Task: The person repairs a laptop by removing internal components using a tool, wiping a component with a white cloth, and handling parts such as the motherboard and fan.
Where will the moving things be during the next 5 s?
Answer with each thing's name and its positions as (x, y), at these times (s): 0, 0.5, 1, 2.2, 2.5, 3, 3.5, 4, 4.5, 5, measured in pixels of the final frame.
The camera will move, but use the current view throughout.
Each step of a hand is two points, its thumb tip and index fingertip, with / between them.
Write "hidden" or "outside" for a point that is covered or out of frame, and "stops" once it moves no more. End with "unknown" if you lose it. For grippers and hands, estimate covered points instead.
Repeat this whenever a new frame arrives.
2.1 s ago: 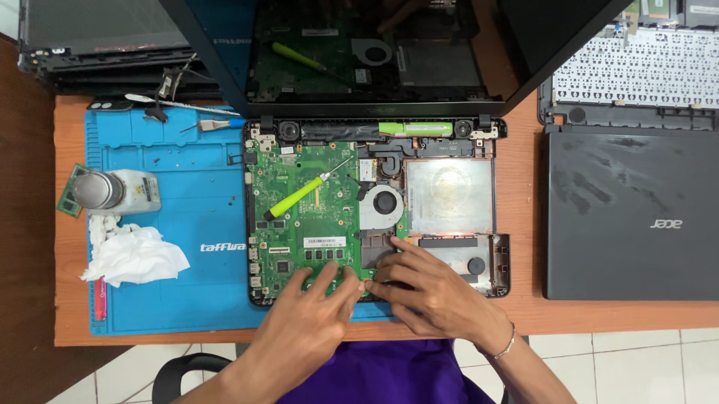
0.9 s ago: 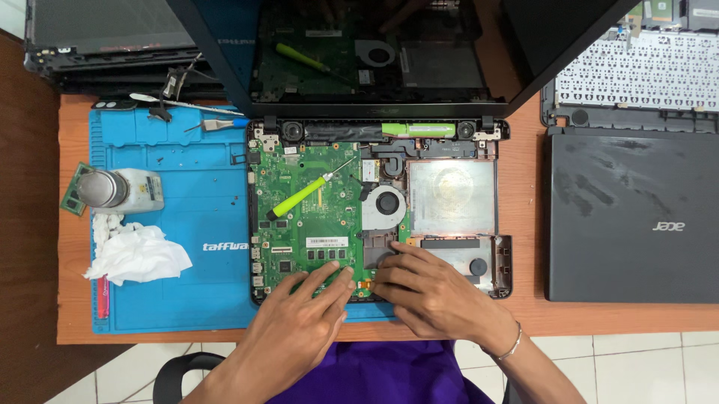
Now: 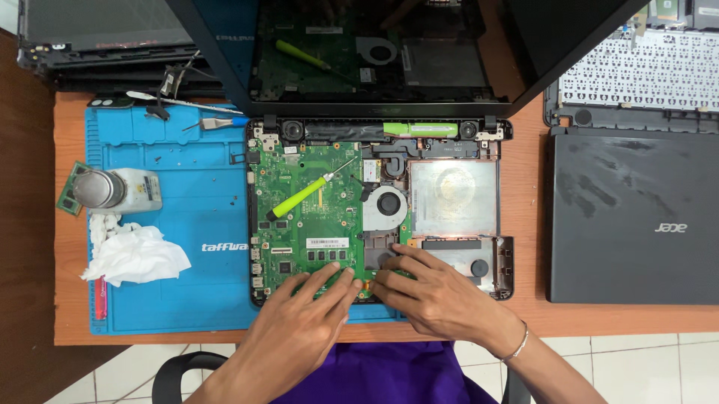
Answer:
green-handled screwdriver: (304, 192) (304, 192) (304, 192) (311, 199) (277, 218) (198, 275) (166, 297) stops
left hand: (332, 323)/(351, 282) (333, 325)/(362, 280) (357, 324)/(369, 284) (316, 218)/(304, 195) (281, 224)/(272, 212) (210, 279)/(202, 277) (279, 261)/(264, 229) (308, 252)/(300, 221) (307, 245)/(301, 217) (291, 257)/(290, 236)
right hand: (398, 303)/(376, 287) (415, 295)/(402, 280) (431, 283)/(427, 268) (418, 285)/(417, 259) (407, 261)/(405, 225) (400, 253)/(404, 214) (404, 256)/(409, 218) (408, 250)/(411, 221) (406, 247)/(406, 219) (408, 243)/(406, 222)

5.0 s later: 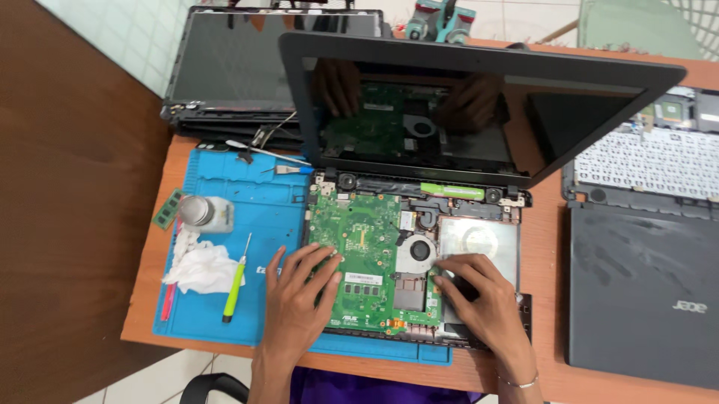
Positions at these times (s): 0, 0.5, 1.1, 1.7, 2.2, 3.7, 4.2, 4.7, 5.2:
white tissue wipe: (206, 268) (206, 268) (234, 267) (200, 271) (208, 258) (203, 243) stops
solvent dispenser bottle with metal flip lid: (206, 212) (206, 212) (206, 212) (206, 212) (218, 220) (222, 220) (222, 222) (222, 222) (216, 223)
left hand: (336, 278)/(339, 260) (278, 264)/(274, 250) (231, 273)/(218, 261) (194, 263)/(180, 263) (199, 262)/(197, 243) (210, 234)/(199, 220) (211, 237)/(203, 222) (212, 238)/(204, 221) (213, 240)/(198, 220)
right hand: (438, 281)/(438, 263) (433, 278)/(433, 256) (366, 265)/(357, 242) (243, 244)/(227, 198) (215, 237)/(201, 213) (225, 237)/(214, 208) (224, 238)/(214, 208) (220, 235)/(214, 209) (211, 225)/(203, 209)

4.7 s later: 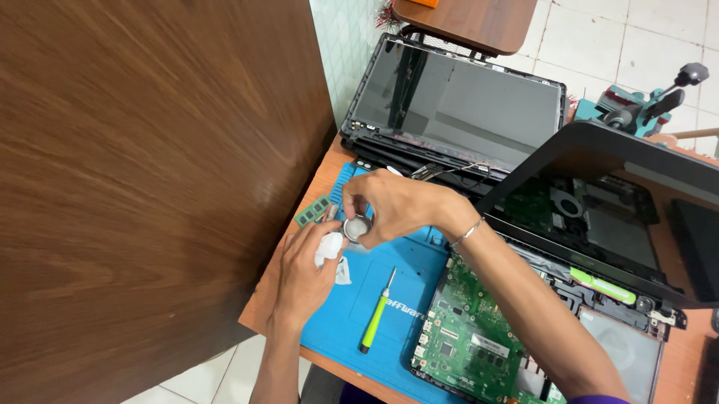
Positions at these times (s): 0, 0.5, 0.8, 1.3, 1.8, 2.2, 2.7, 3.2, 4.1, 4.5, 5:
white tissue wipe: (328, 248) (327, 247) (324, 239) (338, 237) (340, 233) (341, 232) (341, 233) (331, 244) (413, 276) (478, 282) (477, 259)
solvent dispenser bottle with metal flip lid: (357, 231) (357, 232) (357, 231) (361, 232) (360, 229) (360, 229) (359, 228) (356, 226) (335, 217) stops
left hand: (343, 243)/(339, 225) (344, 246)/(336, 222) (336, 238)/(333, 221) (350, 252)/(359, 229) (350, 246)/(358, 226) (352, 245)/(360, 226) (344, 248)/(360, 225) (329, 249)/(335, 233) (404, 282)/(411, 267) (472, 296)/(480, 279) (469, 277)/(485, 259)
right hand: (359, 245)/(357, 217) (360, 234)/(351, 215) (365, 207)/(357, 202) (366, 209)/(357, 198) (376, 242)/(358, 208) (373, 242)/(359, 209) (370, 241)/(360, 210) (373, 243)/(357, 205) (501, 290)/(502, 264) (519, 327)/(526, 286) (526, 331)/(533, 292)

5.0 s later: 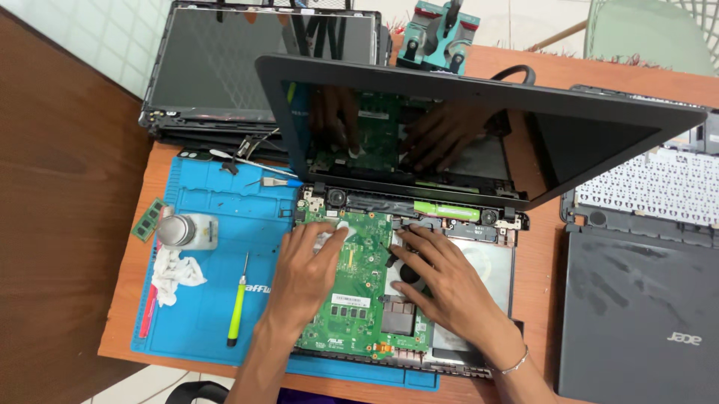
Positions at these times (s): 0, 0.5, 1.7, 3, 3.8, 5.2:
right hand: (395, 285)/(393, 246) (389, 261)/(392, 245) (390, 255)/(389, 247) (387, 252)/(386, 245) (383, 262)/(387, 249) (383, 260)/(389, 248)

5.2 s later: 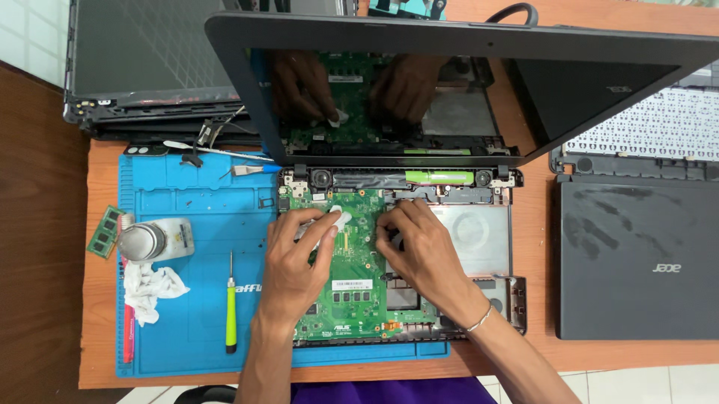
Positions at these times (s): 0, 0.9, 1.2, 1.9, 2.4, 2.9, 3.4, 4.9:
white tissue wipe: (336, 218) (356, 230) (353, 227) (360, 199) (363, 250) (378, 273) (380, 259) (408, 270)
left hand: (335, 233)/(338, 214) (353, 247)/(369, 224) (347, 242)/(367, 222) (352, 220)/(369, 193) (353, 266)/(371, 246) (357, 293)/(389, 268) (364, 278)/(387, 254) (385, 300)/(409, 268)
right hand: (381, 239)/(386, 226) (394, 265)/(386, 239) (395, 267)/(388, 241) (397, 270)/(388, 240) (415, 276)/(414, 233) (423, 275)/(423, 237) (424, 276)/(423, 238) (441, 269)/(437, 244)

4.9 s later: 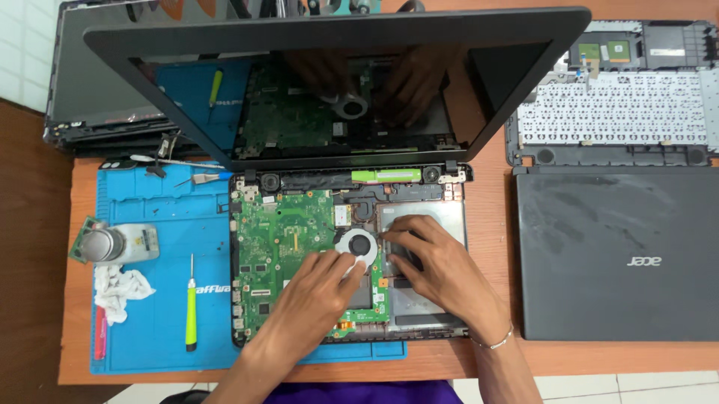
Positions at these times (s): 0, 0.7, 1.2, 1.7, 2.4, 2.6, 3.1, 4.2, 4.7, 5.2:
white tissue wipe: (361, 263) (355, 260) (363, 242) (359, 239) (418, 229) (422, 221) (438, 234) (451, 219) (453, 257) (430, 253)
left hand: (339, 292)/(359, 260) (339, 281)/(365, 258) (343, 266)/(366, 242) (343, 259)/(364, 234) (396, 262)/(418, 231) (396, 257)/(421, 224) (412, 256)/(443, 231) (421, 240)/(447, 214) (423, 267)/(456, 261) (399, 265)/(440, 260)
right hand: (390, 260)/(385, 235) (392, 264)/(384, 242) (390, 290)/(371, 263) (401, 293)/(370, 254) (465, 258)/(472, 222) (469, 258)/(471, 222) (474, 256)/(475, 230) (469, 287)/(468, 264) (469, 285)/(468, 268) (469, 291)/(470, 269)

